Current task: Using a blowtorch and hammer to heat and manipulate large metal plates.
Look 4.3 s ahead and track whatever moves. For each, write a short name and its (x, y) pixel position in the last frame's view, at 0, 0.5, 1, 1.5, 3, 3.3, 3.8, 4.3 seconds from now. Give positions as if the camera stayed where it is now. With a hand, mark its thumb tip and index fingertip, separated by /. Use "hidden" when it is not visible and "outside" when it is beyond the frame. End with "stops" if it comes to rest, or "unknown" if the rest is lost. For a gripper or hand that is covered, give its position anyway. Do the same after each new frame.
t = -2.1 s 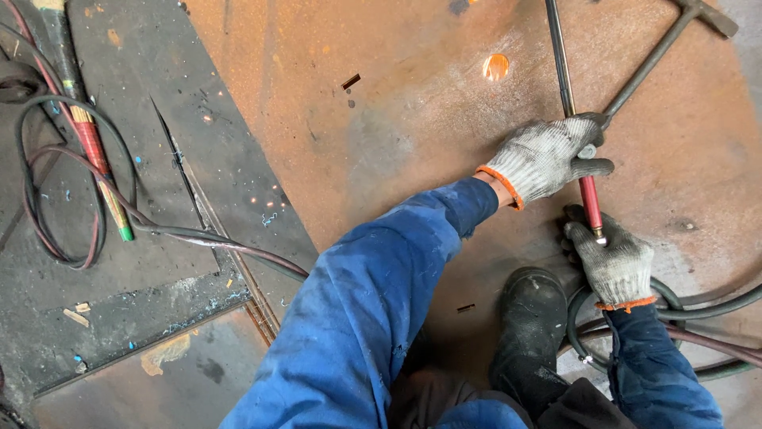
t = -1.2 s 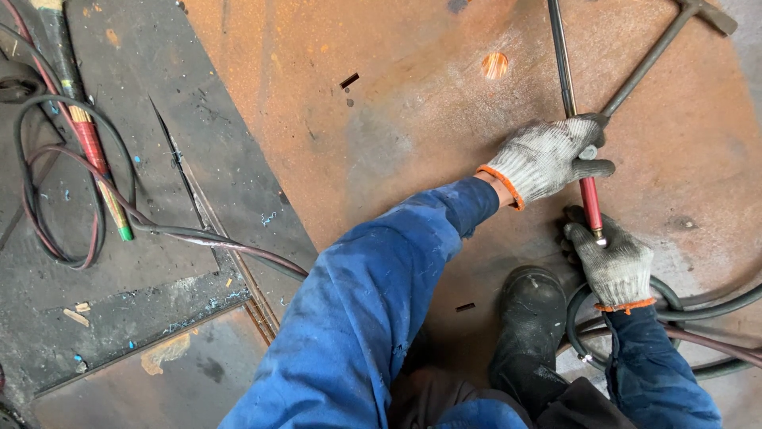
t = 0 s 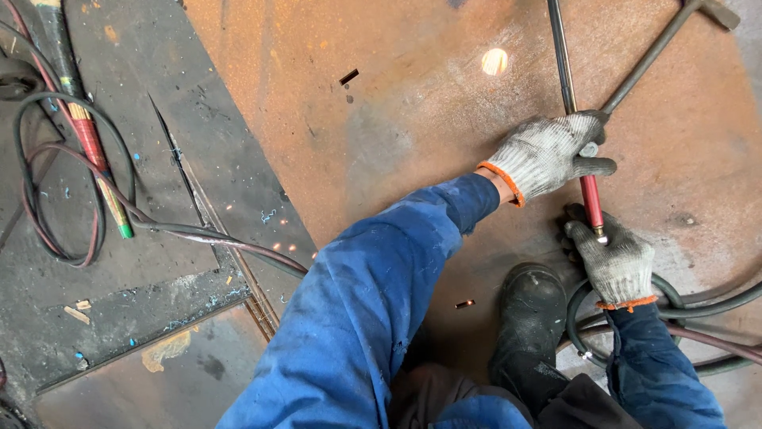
left hand: (607, 163)/(594, 142) (611, 169)/(590, 145) (597, 158)/(589, 146) (611, 170)/(588, 142) (609, 174)/(581, 149) stops

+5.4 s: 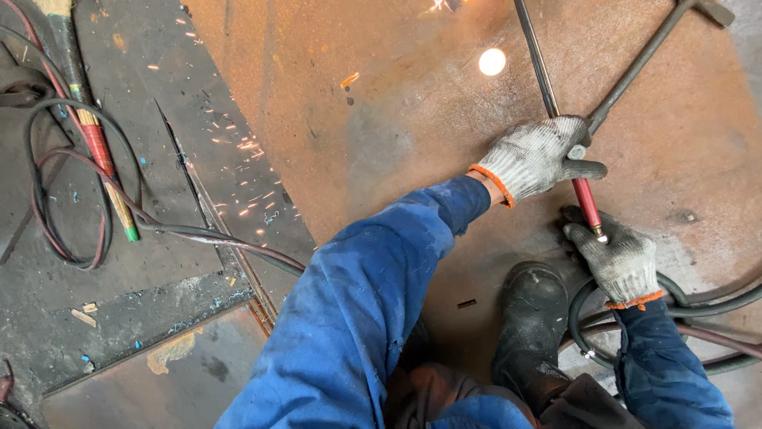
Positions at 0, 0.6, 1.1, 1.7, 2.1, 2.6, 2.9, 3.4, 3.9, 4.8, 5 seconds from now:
red-handled cutting torch: (552, 111) (552, 110) (550, 111) (626, 125) (758, 128) outside outside outside outside (537, 165) (518, 162)
steel chipping hammer: (633, 68) (633, 68) (633, 68) (633, 68) (636, 80) (571, 103) (568, 65) (485, 44) (476, 44) (533, 125) (533, 125)
left hand: (603, 174)/(576, 147) (604, 173)/(570, 151) (601, 174)/(570, 150) (654, 183)/(679, 170) (580, 166)/(567, 155) (507, 161)/(499, 153) (521, 131)/(502, 143) (453, 99)/(451, 136) (444, 97)/(445, 138) (398, 259)/(385, 239) (440, 264)/(415, 214)
right hand: (570, 230)/(582, 214) (571, 229)/(581, 213) (570, 230)/(585, 213) (611, 245)/(620, 223) (681, 250)/(678, 235) (703, 242)/(696, 225) (696, 237)/(697, 221) (697, 245)/(695, 226) (691, 249)/(687, 225) (545, 279)/(543, 257) (539, 276)/(533, 260)

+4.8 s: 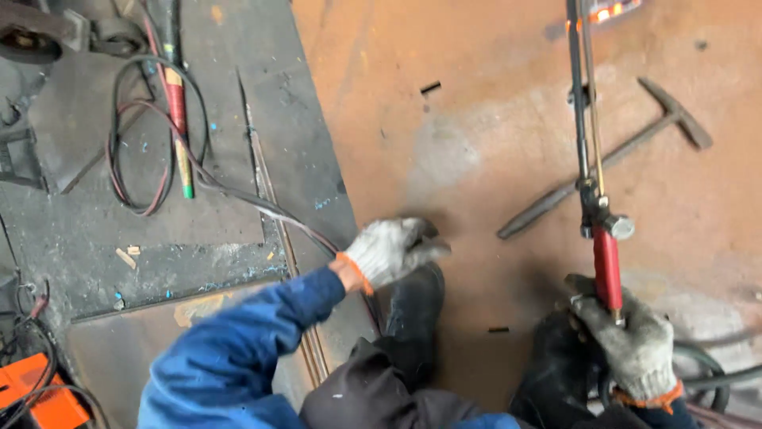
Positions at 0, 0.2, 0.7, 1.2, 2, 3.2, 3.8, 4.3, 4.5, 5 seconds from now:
red-handled cutting torch: (593, 191) (574, 185) (534, 177) (508, 153) (462, 174) (466, 179) stops
left hand: (442, 251)/(431, 232) (484, 261)/(467, 212) (549, 265)/(543, 181) (530, 218)/(524, 182) (479, 215)/(460, 211) (482, 223)/(479, 204) stops
right hand: (582, 302)/(582, 281) (575, 299)/(571, 282) (579, 323)/(591, 308) (530, 287)/(533, 258) (480, 275)/(494, 268) (470, 280)/(484, 272) stops

